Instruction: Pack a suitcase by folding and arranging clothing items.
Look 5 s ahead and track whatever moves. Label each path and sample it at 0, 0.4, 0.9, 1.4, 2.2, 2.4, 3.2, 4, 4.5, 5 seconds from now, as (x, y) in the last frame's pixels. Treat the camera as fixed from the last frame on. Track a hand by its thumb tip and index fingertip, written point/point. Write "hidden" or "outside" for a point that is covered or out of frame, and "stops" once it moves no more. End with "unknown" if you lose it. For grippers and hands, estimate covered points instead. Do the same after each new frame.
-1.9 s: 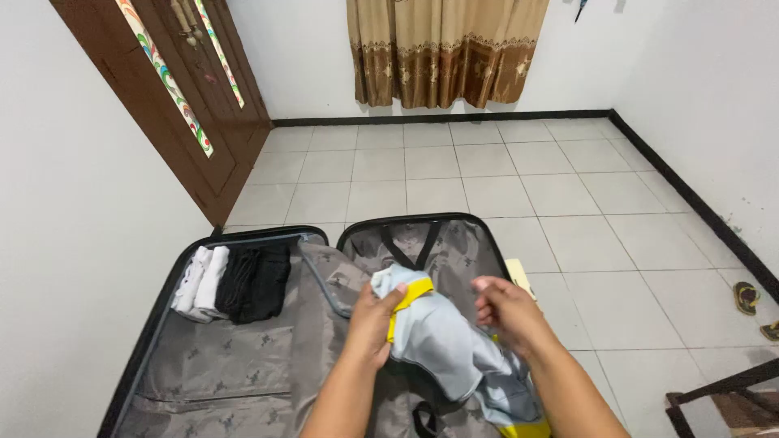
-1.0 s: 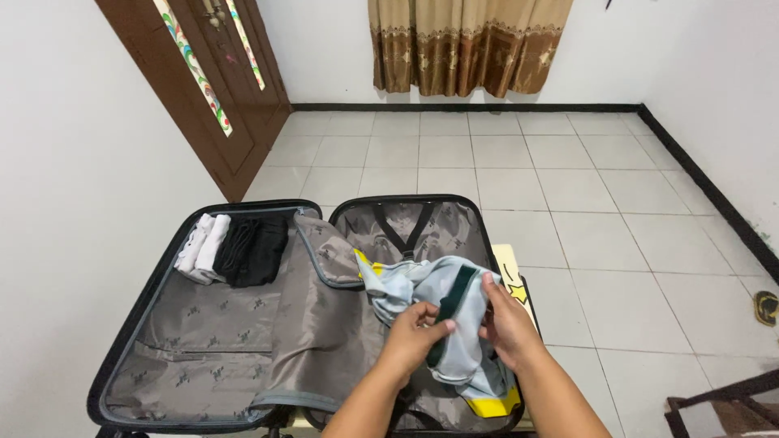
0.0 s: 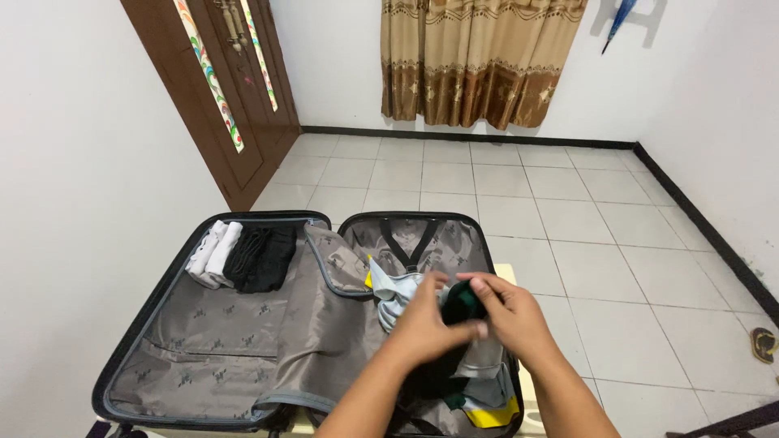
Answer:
green jersey with yellow trim: (450, 347) (449, 339) (456, 308) (455, 298) (434, 286) (415, 275) (376, 288) (383, 289) (395, 301) (382, 303)
left hand: (467, 313)/(440, 290) (421, 288)/(435, 286) (412, 276)/(429, 247) (423, 282)/(435, 261) (410, 237)/(414, 225) (395, 249)/(394, 238) (322, 233)/(334, 239) (402, 256)/(420, 239) (365, 243)/(369, 235) (369, 210)/(391, 218)
right hand: (475, 281)/(461, 280) (496, 258)/(492, 256) (426, 279)/(422, 268) (405, 254)/(403, 249) (431, 318)/(424, 319) (404, 261)/(396, 265) (437, 204)/(425, 211) (421, 252)/(409, 253) (416, 247)/(411, 260) (399, 276)/(393, 277)

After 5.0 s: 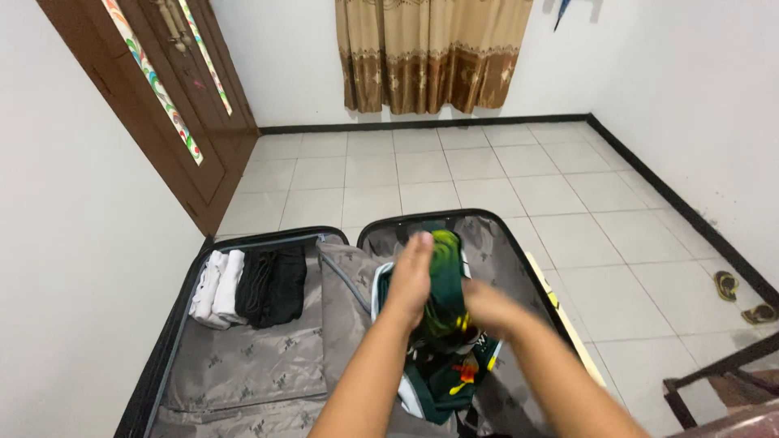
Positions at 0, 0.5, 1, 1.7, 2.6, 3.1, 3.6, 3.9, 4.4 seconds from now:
green jersey with yellow trim: (441, 328) (458, 325) (433, 318) (422, 326) (440, 316) (459, 306) (484, 312) (483, 314) (477, 318)
left hand: (420, 233)/(439, 238) (436, 292)/(428, 260) (365, 286)/(342, 259) (350, 271)/(346, 247) (461, 323)/(458, 316) (459, 303)/(467, 305) (475, 350)/(473, 353) (470, 324)/(481, 323) (466, 318)/(462, 315)
right hand: (446, 294)/(438, 296) (475, 283)/(462, 288) (520, 237)/(508, 228) (457, 334)/(487, 325) (475, 322)/(500, 294) (509, 307)/(490, 281) (542, 282)/(554, 246) (499, 332)/(499, 334) (476, 317)/(469, 289)

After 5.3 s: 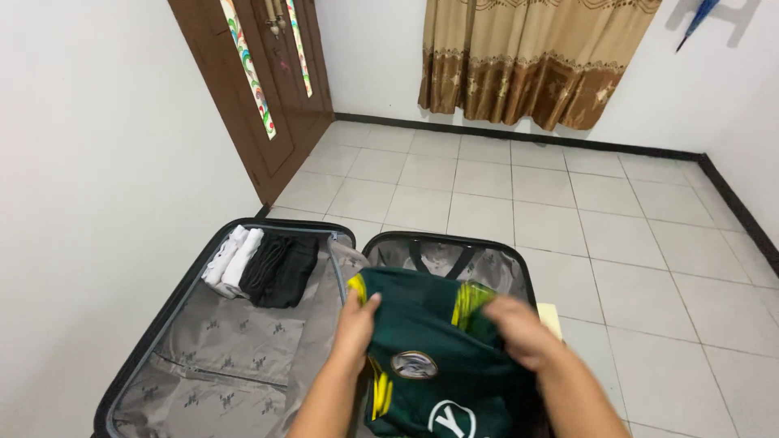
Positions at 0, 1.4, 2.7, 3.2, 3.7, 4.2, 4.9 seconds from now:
green jersey with yellow trim: (438, 353) (442, 331) (427, 185) (436, 160) (653, 31) (535, 192) (419, 312)
left hand: (378, 296)/(374, 284) (342, 236)/(345, 232) (327, 20)/(332, 8) outside outside (390, 79)/(409, 69) (389, 269)/(398, 256)
right hand: (489, 306)/(484, 303) (530, 225)/(527, 208) outside outside outside (607, 28)/(608, 44) (423, 250)/(420, 240)

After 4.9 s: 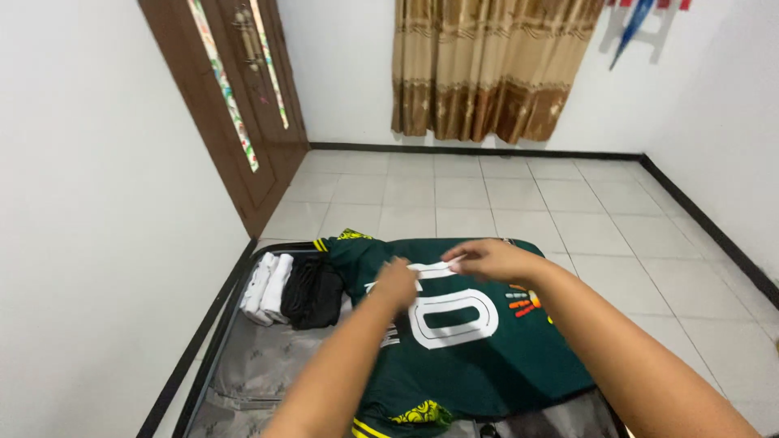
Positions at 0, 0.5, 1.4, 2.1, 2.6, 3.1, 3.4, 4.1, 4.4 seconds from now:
green jersey with yellow trim: (456, 328) (441, 329) (469, 324) (500, 288) (507, 183) (471, 270) (485, 181) (473, 300) (455, 337)
left hand: (410, 294)/(415, 280) (548, 429)/(536, 393) (535, 384)/(537, 368) (364, 316)/(358, 300) (302, 151)/(299, 111) (324, 227)/(316, 227) (319, 123)/(308, 97) (330, 322)/(357, 307) (353, 410)/(362, 399)
right hand: (452, 270)/(444, 261) (590, 361)/(586, 353) (642, 334)/(630, 331) (675, 255)/(663, 247) (699, 109)/(692, 91) (642, 208)/(633, 212) (692, 108)/(689, 98) (662, 284)/(647, 292) (635, 348)/(627, 354)

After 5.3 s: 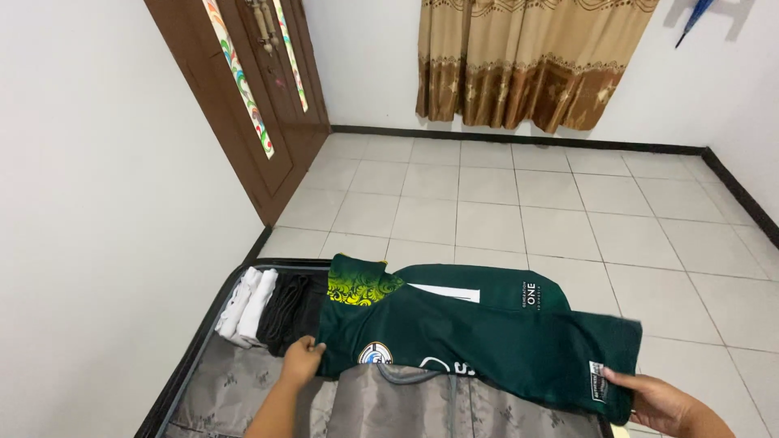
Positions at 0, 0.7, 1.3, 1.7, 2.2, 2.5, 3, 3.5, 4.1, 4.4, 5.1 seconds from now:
green jersey with yellow trim: (469, 331) (467, 339) (452, 368) (459, 373) (454, 374) (451, 380) (452, 385) (472, 363) (459, 369) (458, 370) (458, 376)
left hand: (325, 344)/(315, 348) (297, 351)/(278, 346) (251, 365)/(245, 367) (281, 400)/(272, 392) (277, 415)/(270, 408) (354, 394)/(347, 377) (382, 373)/(367, 341) (361, 325)/(370, 308) (346, 315)/(348, 303) (325, 396)/(322, 384) (336, 405)/(340, 407)
right hand: (603, 366)/(606, 389) (645, 358)/(672, 378) (671, 413)/(703, 429) outside outside (569, 402)/(591, 380) (502, 395)/(506, 356) (401, 346)/(402, 322) (401, 334)/(409, 327) (410, 392)/(397, 379) (392, 407)/(415, 383)

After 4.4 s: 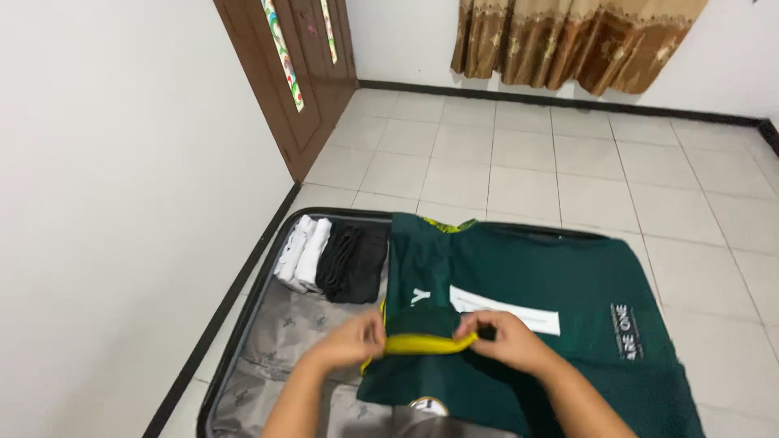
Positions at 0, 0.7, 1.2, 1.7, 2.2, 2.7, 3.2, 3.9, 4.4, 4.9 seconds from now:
green jersey with yellow trim: (517, 331) (514, 336) (518, 339) (517, 344) (502, 320) (519, 309) (510, 314) (508, 357) (517, 380) (503, 372)
left hand: (382, 348)/(378, 336) (390, 357)/(391, 359) (394, 328)/(398, 324) (410, 316)/(398, 296) (487, 267)/(469, 244) (412, 222)/(369, 217) (403, 215)/(402, 217) (380, 314)/(384, 314) (374, 290)/(381, 280) (358, 335)/(365, 332)
right hand: (472, 349)/(459, 336) (454, 362)/(472, 340) (459, 347)/(451, 335) (512, 351)/(517, 330) (589, 269)/(600, 245) (588, 250)/(609, 267) (608, 280)/(626, 272) (667, 369)/(662, 342) (722, 382)/(734, 362) (690, 386)/(677, 384)

